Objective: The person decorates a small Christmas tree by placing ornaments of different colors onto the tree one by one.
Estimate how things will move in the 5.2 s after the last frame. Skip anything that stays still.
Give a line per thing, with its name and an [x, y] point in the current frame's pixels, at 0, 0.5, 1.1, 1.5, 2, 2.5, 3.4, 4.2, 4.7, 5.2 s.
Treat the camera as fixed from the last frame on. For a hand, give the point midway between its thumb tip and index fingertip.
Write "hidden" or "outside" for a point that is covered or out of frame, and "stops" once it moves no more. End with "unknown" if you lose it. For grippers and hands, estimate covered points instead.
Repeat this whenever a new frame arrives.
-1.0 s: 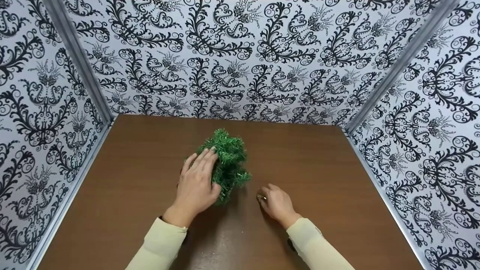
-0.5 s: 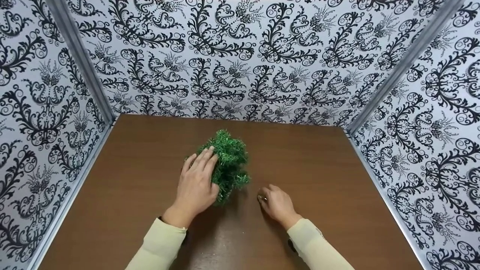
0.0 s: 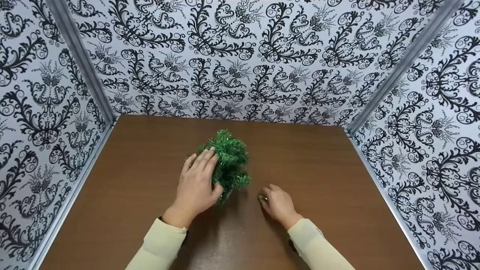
small gold ornament: [265, 199] [264, 198] [264, 197] [261, 188] [255, 187] [249, 187] [248, 191] hidden hidden [244, 192]
left hand: [218, 170] [216, 169] [217, 169] [218, 171] [221, 175] [239, 196] [238, 193] [242, 191] [242, 190] [241, 186]
right hand: [261, 200] [262, 199] [263, 198] [261, 191] [255, 188] [251, 190] [251, 193] [242, 196] [243, 195] [249, 189]

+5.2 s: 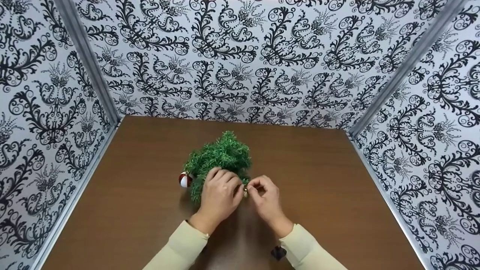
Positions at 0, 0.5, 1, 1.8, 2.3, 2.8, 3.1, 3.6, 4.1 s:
left hand: [242, 186] [244, 183] [241, 184] [238, 188] [220, 185] [170, 189] [164, 189] [163, 186] [161, 184]
right hand: [250, 189] [249, 185] [249, 188] [247, 189] [270, 188] [293, 189] stops

